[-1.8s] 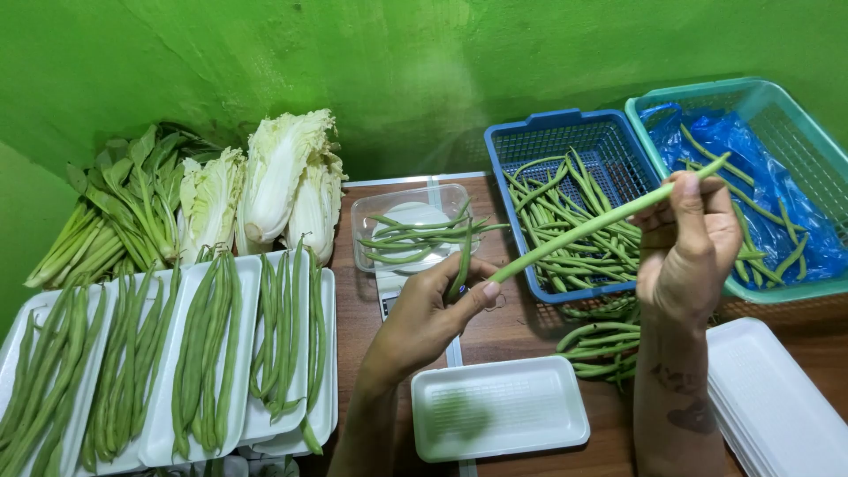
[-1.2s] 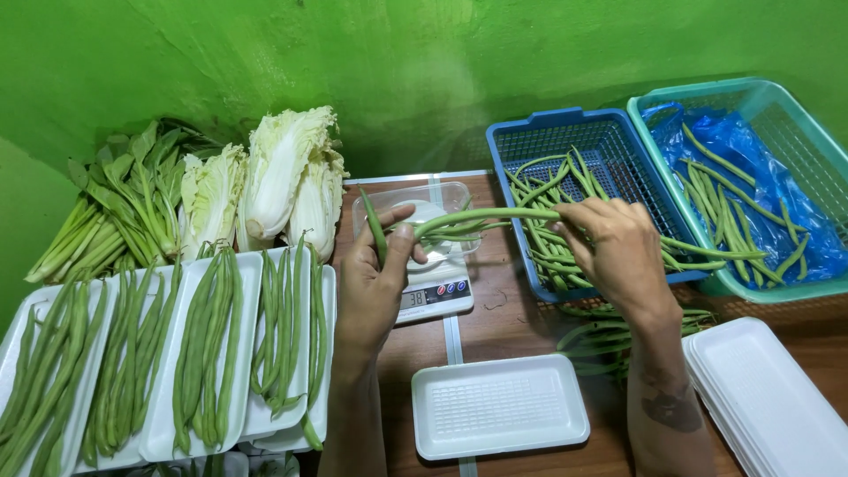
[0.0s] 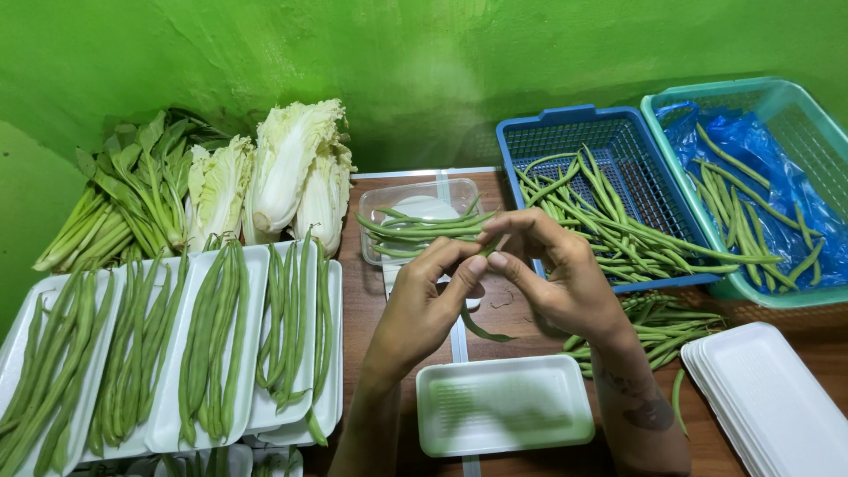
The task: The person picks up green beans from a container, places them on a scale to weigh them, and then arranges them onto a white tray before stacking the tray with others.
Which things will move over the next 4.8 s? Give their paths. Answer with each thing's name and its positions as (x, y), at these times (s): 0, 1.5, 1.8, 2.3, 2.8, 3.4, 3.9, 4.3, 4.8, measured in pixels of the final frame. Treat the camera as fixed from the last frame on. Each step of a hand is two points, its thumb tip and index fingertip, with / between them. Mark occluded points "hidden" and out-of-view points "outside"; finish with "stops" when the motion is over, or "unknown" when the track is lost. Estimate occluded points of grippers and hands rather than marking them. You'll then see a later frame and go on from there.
white foam tray: (505, 405) (505, 405) (505, 405) (505, 405) (505, 405) (505, 405) (505, 405) (479, 386) (446, 362)
bunch of green beans: (424, 229) (424, 229) (424, 229) (424, 229) (411, 211) (428, 165) (487, 320) (479, 359) (450, 331)
short curved green bean: (466, 305) (434, 212) (434, 212) (434, 212) hidden hidden hidden hidden hidden
left hand: (483, 257)/(499, 254) (379, 220)/(369, 188) (385, 222)/(380, 190) (403, 219)/(400, 189) (398, 243)/(398, 236) (384, 229)/(394, 224) (508, 437)/(500, 426) (488, 428)/(485, 347) (458, 386)/(437, 304)
right hand: (489, 252)/(479, 223) (585, 182)/(583, 171) (585, 184)/(582, 178) (532, 196)/(525, 190) (427, 218)/(415, 193) (448, 175)/(442, 165) (530, 316)/(507, 329) (479, 366)/(466, 333) (547, 321)/(542, 278)

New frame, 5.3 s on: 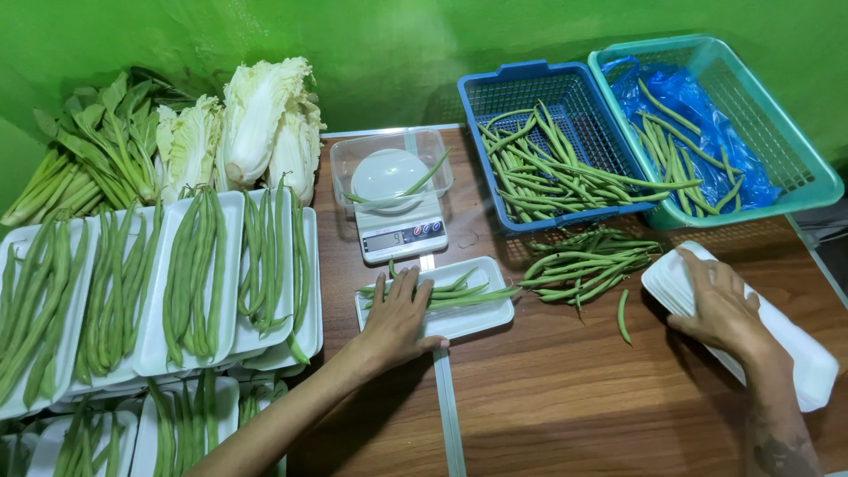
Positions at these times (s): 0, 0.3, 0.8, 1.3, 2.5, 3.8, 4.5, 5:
white foam tray: (435, 301) (436, 301) (436, 301) (431, 302) (431, 317) (424, 319) (430, 325) (434, 325)
stack of empty white foam trays: (742, 327) (754, 312) (742, 340) (722, 339) stops
bunch of green beans: (437, 293) (439, 294) (439, 294) (437, 297) (438, 315) (435, 316) (437, 327) (441, 328)
small curved green bean: (621, 317) (621, 317) (623, 316) (616, 274) hidden hidden hidden hidden
left hand: (446, 347)/(432, 282) (448, 348)/(433, 283) (449, 349)/(433, 284) (447, 351)/(431, 286) (419, 310)/(418, 302) (416, 321)/(426, 303) (392, 305)/(408, 282) (417, 312)/(417, 297)
right hand: (671, 323)/(680, 249) (685, 269)/(695, 259) (630, 304)/(639, 310) (620, 259)/(640, 285) (477, 276)/(473, 276) (460, 300)/(453, 296) (463, 298)/(464, 297) (476, 297)/(476, 297)

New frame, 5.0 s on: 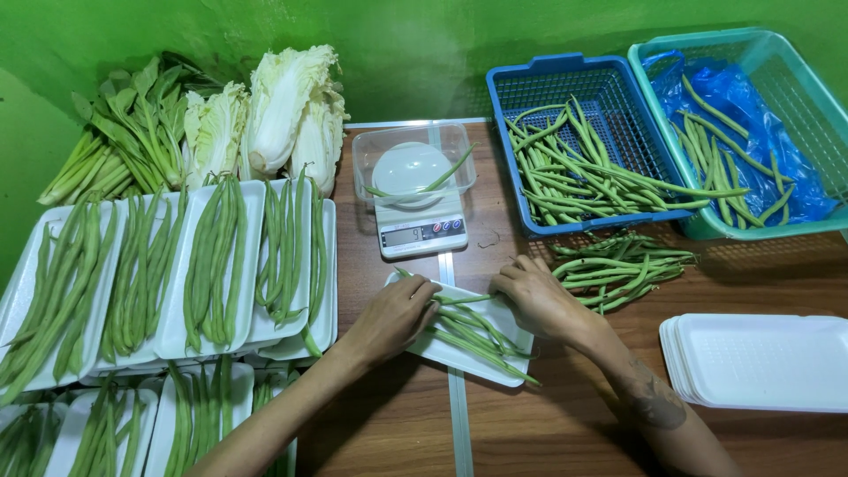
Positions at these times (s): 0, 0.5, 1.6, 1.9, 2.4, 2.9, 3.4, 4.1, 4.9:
white foam tray: (458, 329) (455, 326) (449, 317) (451, 316) (448, 316) (449, 313) (453, 313) (445, 310) (444, 306)
bunch of green beans: (462, 327) (459, 324) (447, 310) (446, 309) (446, 309) (447, 307) (456, 309) (448, 305) (446, 304)
left hand: (437, 309)/(438, 294) (455, 359)/(455, 271) (411, 360)/(402, 284) (408, 360)/(402, 301) (420, 340)/(411, 285) (438, 352)/(422, 285) (415, 346)/(403, 286) (434, 360)/(426, 284) (413, 343)/(398, 270)
right hand: (499, 297)/(499, 297) (511, 302)/(506, 299) (480, 332)/(480, 323) (481, 330)/(476, 316) (485, 330)/(480, 317) (480, 325)/(483, 318) (525, 288)/(521, 282) (481, 299)/(474, 289) (450, 173)/(451, 162)

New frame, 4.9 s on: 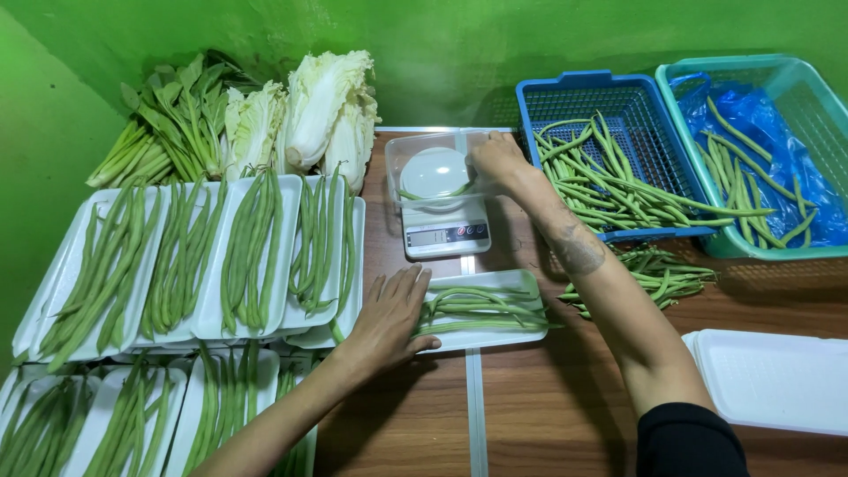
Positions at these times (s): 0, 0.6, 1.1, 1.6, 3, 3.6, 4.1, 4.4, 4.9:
slender bent green bean: (448, 196) (472, 289) hidden hidden hidden hidden hidden hidden hidden
left hand: (439, 345)/(428, 273) (448, 347)/(430, 287) (443, 358)/(432, 286) (481, 347)/(472, 288) (439, 364)/(442, 289) (437, 358)/(434, 292) (444, 355)/(438, 295) (428, 324)/(425, 309) (423, 308)/(426, 302)
right hand: (479, 182)/(481, 171) (502, 301)/(500, 289) (499, 295)/(497, 288) (544, 333)/(545, 328) (507, 317)/(503, 302) (503, 313)/(496, 309) (510, 322)/(502, 317) (503, 316)/(498, 311) (495, 310)/(494, 305)

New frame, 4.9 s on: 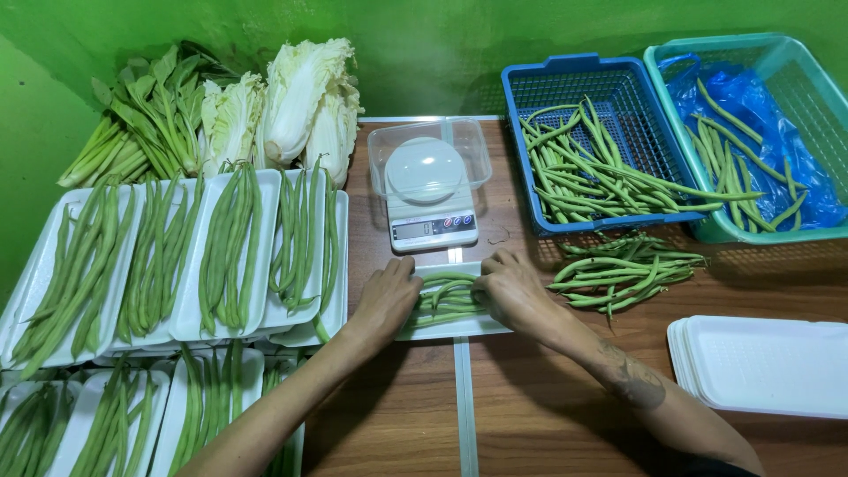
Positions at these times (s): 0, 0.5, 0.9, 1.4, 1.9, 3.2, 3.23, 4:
bunch of green beans: (449, 298) (449, 296) (449, 297) (453, 299) (455, 300) (465, 302) stops
left hand: (408, 300)/(410, 293) (412, 307)/(411, 292) (410, 302)/(411, 290) (413, 307)/(415, 295) (403, 313)/(410, 300) (448, 343)/(433, 277) (449, 340)/(435, 282) (444, 306)/(444, 301)
right hand: (481, 300)/(479, 294) (476, 294)/(480, 286) (474, 302)/(476, 293) (479, 302)/(479, 298) (485, 315)/(485, 307) (511, 297)/(507, 287) (509, 303)/(505, 292) (501, 306)/(500, 296)

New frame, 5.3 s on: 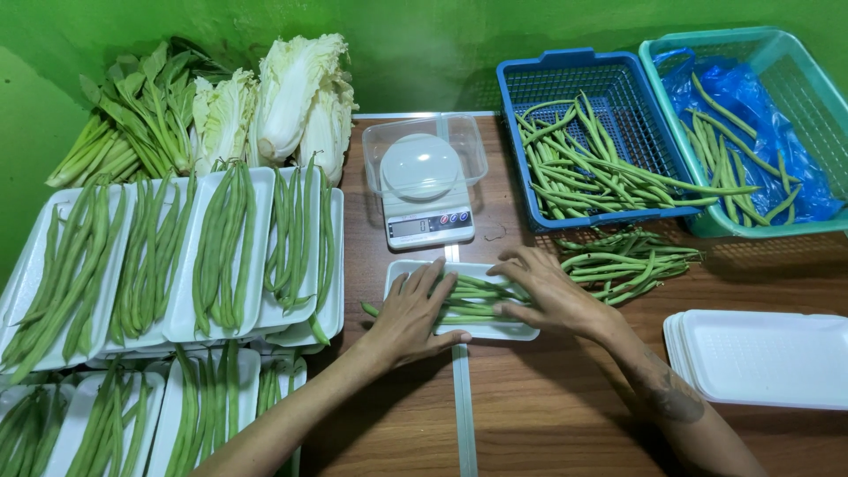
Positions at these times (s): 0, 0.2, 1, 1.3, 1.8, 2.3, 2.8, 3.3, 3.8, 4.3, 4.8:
white foam tray: (461, 301) (461, 300) (462, 292) (458, 292) (460, 298) (463, 300) (462, 299) (465, 314) (330, 275) (132, 342) (132, 289)
bunch of green beans: (465, 299) (465, 299) (465, 292) (465, 290) (463, 298) (465, 299) (465, 298) (468, 311) (337, 271) (140, 335) (139, 281)
left hand: (470, 341)/(454, 276) (460, 327)/(457, 274) (412, 288)/(432, 265) (420, 323)/(428, 290) (373, 337)/(383, 323) (388, 326)/(391, 314) (408, 283)/(421, 280) (422, 313)/(428, 300) (275, 284)/(284, 254) (15, 332)/(45, 307) (14, 323)/(18, 304)
right hand: (498, 311)/(492, 280) (498, 325)/(473, 282) (494, 338)/(490, 323) (518, 304)/(507, 293) (545, 308)/(540, 294) (546, 298)/(548, 289) (520, 329)/(517, 318) (514, 315)/(517, 309) (383, 240)/(395, 215) (180, 289)/(202, 254) (181, 243)/(202, 214)

